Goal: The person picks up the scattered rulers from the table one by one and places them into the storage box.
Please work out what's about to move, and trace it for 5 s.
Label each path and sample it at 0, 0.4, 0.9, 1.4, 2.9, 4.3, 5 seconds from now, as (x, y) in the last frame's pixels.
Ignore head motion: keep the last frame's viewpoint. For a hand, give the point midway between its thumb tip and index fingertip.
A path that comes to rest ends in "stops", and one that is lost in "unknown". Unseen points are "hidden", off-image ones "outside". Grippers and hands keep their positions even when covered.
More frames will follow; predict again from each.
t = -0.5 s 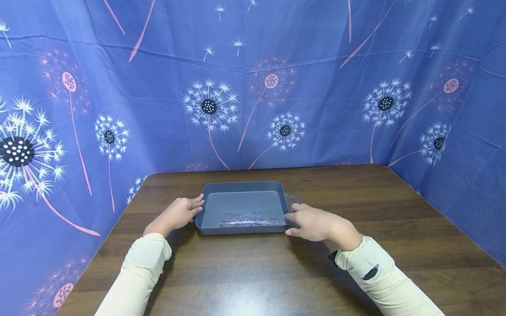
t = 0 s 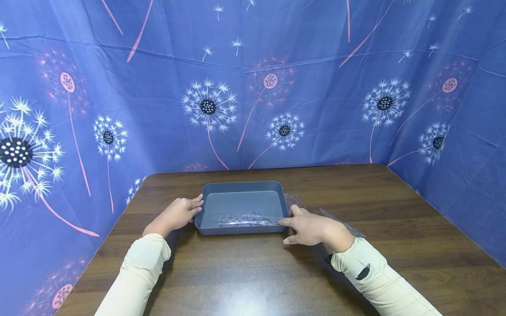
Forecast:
long clear straight ruler: hidden hidden (308, 214) (309, 216) (311, 226) (312, 233) (314, 240)
right hand: (285, 235) (294, 221) (309, 220) (311, 225) (310, 221) (316, 214) (320, 211)

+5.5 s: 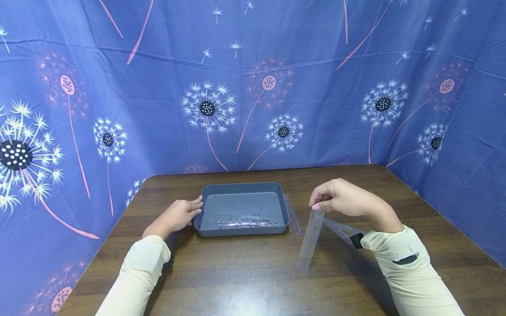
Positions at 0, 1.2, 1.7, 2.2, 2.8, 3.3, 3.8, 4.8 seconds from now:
long clear straight ruler: (311, 238) (257, 213) (244, 214) (242, 211) stops
right hand: (318, 210) (292, 201) (290, 211) (281, 219) (273, 228) (275, 230) (276, 227) (330, 222)

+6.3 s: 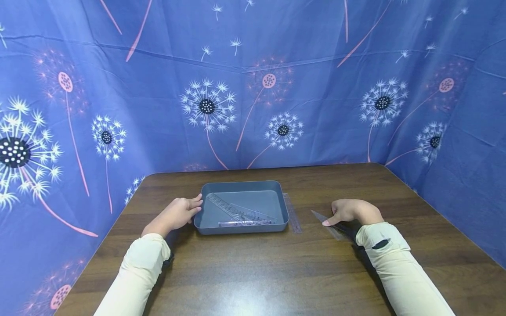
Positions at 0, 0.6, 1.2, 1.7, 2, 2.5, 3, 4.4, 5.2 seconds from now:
clear triangular set square: (331, 225) (321, 222) (321, 227) (317, 229) (316, 225) (318, 217) (312, 194) (267, 211) (260, 212)
right hand: (337, 224) (323, 218) (321, 216) (326, 221) (328, 219) (330, 207) (329, 185) (279, 214) (272, 235)

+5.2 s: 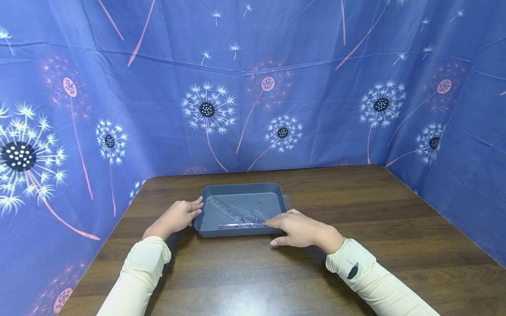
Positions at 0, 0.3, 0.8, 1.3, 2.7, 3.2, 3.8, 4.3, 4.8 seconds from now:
short purple-tinted clear ruler: (287, 202) (287, 202) (287, 202) (287, 202) (311, 223) (311, 226) (311, 230) (308, 232) (306, 223)
right hand: (272, 236) (272, 236) (274, 228) (296, 217) (315, 230) (312, 231) (311, 227) (312, 224) (312, 205)

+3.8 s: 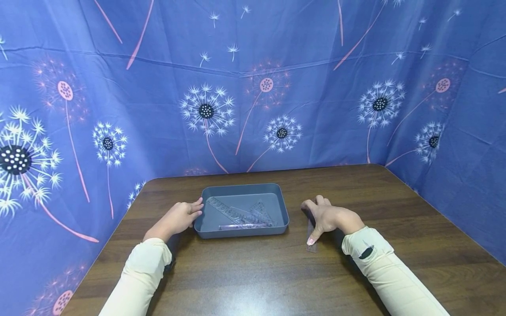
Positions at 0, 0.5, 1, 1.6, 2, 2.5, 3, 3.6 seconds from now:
short purple-tinted clear ruler: (311, 230) (309, 233) (306, 223) (300, 197) (277, 203) (263, 210) (262, 208) (260, 207)
right hand: (311, 227) (312, 224) (312, 205) (314, 184) (294, 193) (273, 221) (266, 235) unknown

